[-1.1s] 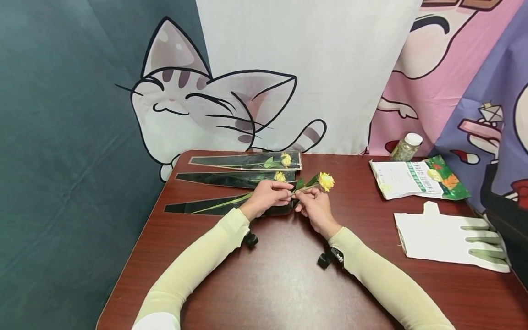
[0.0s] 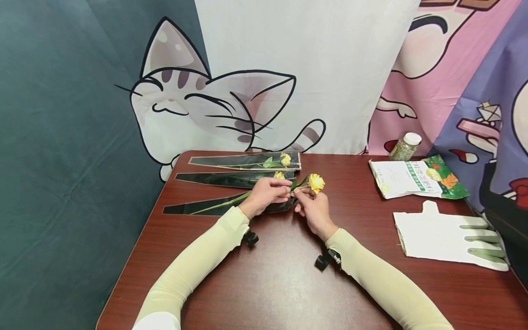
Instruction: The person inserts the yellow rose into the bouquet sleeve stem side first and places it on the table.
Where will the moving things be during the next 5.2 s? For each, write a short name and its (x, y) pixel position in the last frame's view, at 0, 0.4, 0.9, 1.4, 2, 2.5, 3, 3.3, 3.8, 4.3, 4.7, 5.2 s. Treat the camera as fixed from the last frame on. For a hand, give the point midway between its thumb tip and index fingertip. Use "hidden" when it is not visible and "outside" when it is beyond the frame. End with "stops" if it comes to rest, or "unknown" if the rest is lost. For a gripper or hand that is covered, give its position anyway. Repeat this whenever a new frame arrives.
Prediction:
yellow rose: (315, 182) (315, 184) (316, 187) (309, 187) (306, 188) (304, 189) (300, 189) (296, 190) (296, 191) (293, 192) (290, 195) (287, 198)

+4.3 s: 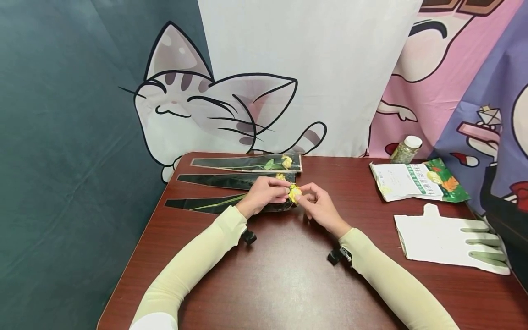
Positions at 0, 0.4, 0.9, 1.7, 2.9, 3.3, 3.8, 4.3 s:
yellow rose: (294, 193) (291, 196) (288, 199) (285, 204) (280, 206) stops
left hand: (291, 188) (290, 188) (289, 189) (291, 191) (293, 194) (273, 191) (253, 204) (249, 203)

